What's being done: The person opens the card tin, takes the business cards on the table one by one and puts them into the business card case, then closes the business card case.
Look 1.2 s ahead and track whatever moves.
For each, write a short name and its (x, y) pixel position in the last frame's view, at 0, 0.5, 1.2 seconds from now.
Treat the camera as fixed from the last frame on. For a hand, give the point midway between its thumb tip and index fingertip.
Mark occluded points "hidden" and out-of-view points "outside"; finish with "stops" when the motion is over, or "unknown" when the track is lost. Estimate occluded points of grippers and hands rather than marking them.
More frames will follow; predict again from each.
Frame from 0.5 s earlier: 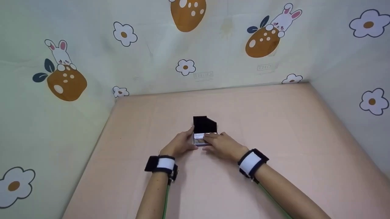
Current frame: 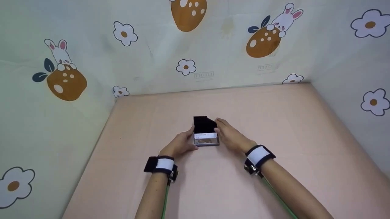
right hand: (213, 126) (215, 127) (215, 140)

